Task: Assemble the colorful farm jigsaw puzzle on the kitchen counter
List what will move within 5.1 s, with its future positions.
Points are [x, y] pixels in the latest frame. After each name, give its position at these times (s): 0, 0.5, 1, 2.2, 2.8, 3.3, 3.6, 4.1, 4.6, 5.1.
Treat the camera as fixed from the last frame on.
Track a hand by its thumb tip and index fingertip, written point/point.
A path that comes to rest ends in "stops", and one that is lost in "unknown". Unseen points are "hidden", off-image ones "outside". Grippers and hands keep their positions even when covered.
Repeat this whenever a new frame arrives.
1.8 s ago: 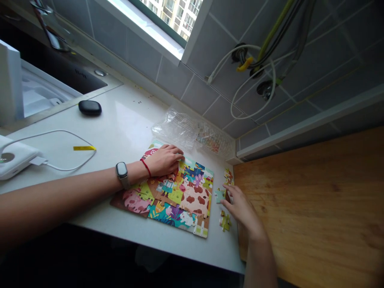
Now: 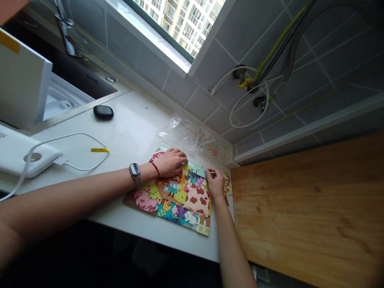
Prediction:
pale blue puzzle piece: [201, 172] [200, 171] [201, 172] [200, 172] [220, 166] [197, 173] [192, 174] stops
left hand: [183, 166]/[186, 165] [183, 166]/[186, 165] [183, 166]/[187, 165] [182, 166]/[187, 164] [183, 159]/[187, 161] [183, 174]/[188, 178] [178, 169]/[186, 171] [179, 168]/[188, 168] [185, 175]/[190, 173] [187, 177]/[190, 173]
right hand: [206, 169]/[206, 170] [207, 171]/[204, 171] [199, 174]/[201, 169] [198, 176]/[200, 170] [219, 171]/[221, 169] [197, 178]/[199, 173] [191, 180]/[191, 177] [190, 180]/[189, 177] [218, 176]/[214, 172] [195, 183]/[198, 174]

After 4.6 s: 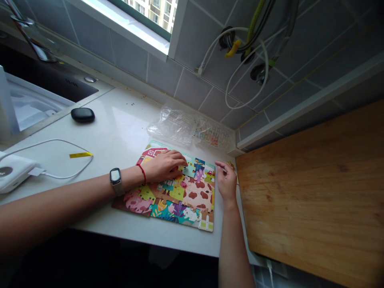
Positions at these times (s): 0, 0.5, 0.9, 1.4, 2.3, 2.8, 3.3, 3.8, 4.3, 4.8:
pale blue puzzle piece: [189, 170] [189, 170] [189, 170] [199, 174] [202, 165] [197, 163] stops
left hand: [180, 170]/[186, 167] [182, 172]/[186, 167] [181, 171]/[186, 165] [183, 174]/[191, 161] [185, 172]/[185, 171] [186, 170]/[183, 173] stops
right hand: [219, 166]/[213, 163] [193, 177]/[196, 167] [192, 176]/[195, 168] [203, 165]/[203, 162] [207, 162]/[204, 159] [204, 159]/[201, 157] [196, 167]/[196, 160] [190, 174]/[196, 160] [188, 172]/[195, 160] [238, 164]/[231, 160]

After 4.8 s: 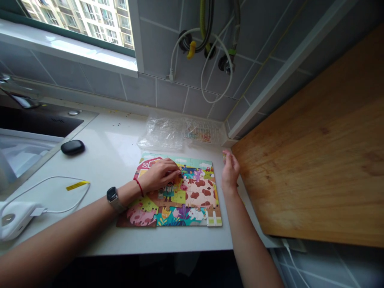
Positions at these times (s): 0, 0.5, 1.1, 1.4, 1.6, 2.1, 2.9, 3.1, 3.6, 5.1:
white fence puzzle piece: [226, 158] [226, 158] [226, 158] [227, 158] [226, 157] [226, 157] [220, 159] [216, 160] [188, 220] [209, 220]
left hand: [181, 172]/[179, 177] [180, 172]/[178, 176] [179, 172]/[178, 176] [179, 172]/[178, 176] [180, 172]/[178, 177] [179, 172]/[177, 176] [179, 171]/[177, 176] [179, 172]/[177, 177] [179, 172]/[177, 176] [187, 242]/[202, 223]
right hand: [230, 154]/[224, 152] [236, 166]/[236, 160] [233, 175]/[234, 171] [226, 164]/[226, 157] [224, 160]/[226, 155] [226, 161]/[225, 154] [222, 155]/[222, 153] [219, 156]/[218, 154] [193, 209]/[195, 207] [214, 216]/[209, 209]

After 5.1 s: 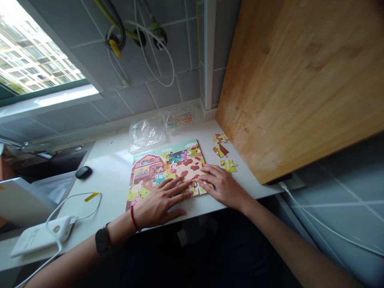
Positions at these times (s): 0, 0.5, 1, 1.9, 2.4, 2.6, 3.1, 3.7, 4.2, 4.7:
white fence puzzle piece: [194, 188] [198, 189] [200, 189] [185, 191] [180, 196] [180, 196] [177, 194] [198, 188] [205, 179] [205, 180]
left hand: [183, 212]/[193, 193] [186, 207]/[196, 194] [185, 208]/[199, 193] [178, 213]/[189, 195] [171, 206]/[181, 199] [173, 204]/[178, 194] [171, 201]/[170, 185] [191, 184]/[182, 171] [187, 185]/[182, 175] [171, 188]/[171, 184]
right hand: [201, 184]/[197, 180] [203, 183]/[198, 180] [203, 184]/[198, 181] [203, 183]/[198, 180] [203, 183]/[198, 181] [204, 183]/[198, 180] [204, 183]/[198, 180] [207, 191]/[197, 184] [213, 177]/[206, 173] [212, 177]/[207, 176]

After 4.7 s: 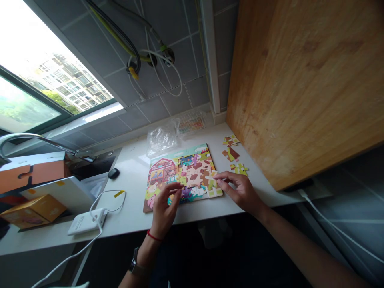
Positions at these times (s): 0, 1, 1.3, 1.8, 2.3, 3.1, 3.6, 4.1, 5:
white fence puzzle piece: [211, 183] [187, 201] [186, 197] [187, 197] [187, 196] stops
left hand: [180, 190]/[180, 186] [189, 208]/[186, 192] [181, 205]/[184, 188] [182, 203]/[185, 194] [183, 202]/[186, 195] [185, 203]/[188, 195] [186, 205]/[190, 194] [187, 202]/[193, 191] [188, 202]/[191, 194]
right hand: [219, 181]/[214, 180] [203, 224]/[188, 205] [204, 213]/[194, 206] [203, 212]/[196, 208] [204, 213]/[196, 208] [203, 214]/[196, 210] [203, 214]/[197, 210] [203, 214]/[196, 209] [217, 193]/[209, 185]

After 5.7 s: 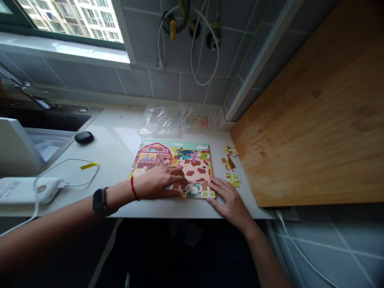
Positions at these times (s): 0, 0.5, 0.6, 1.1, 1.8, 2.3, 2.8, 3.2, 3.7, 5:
brown and yellow-green puzzle piece: [229, 163] [229, 163] [229, 163] [230, 166] [199, 182] [196, 191] [194, 190] [196, 189] [196, 189] [171, 190]
left hand: [183, 193]/[188, 186] [169, 165]/[172, 166] [167, 163]/[171, 164] [167, 165]/[170, 168] [167, 166]/[169, 169] [167, 168]/[170, 172] [168, 169]/[169, 172] [168, 168]/[170, 172] [169, 168]/[171, 171] [168, 171]/[171, 170]
right hand: [209, 197]/[206, 183] [227, 175]/[230, 168] [226, 168]/[233, 161] [226, 168]/[232, 163] [192, 178]/[202, 174] [193, 187]/[203, 194] [189, 186]/[200, 194] [190, 187]/[200, 188] [189, 187]/[200, 189] [171, 194]/[173, 186]

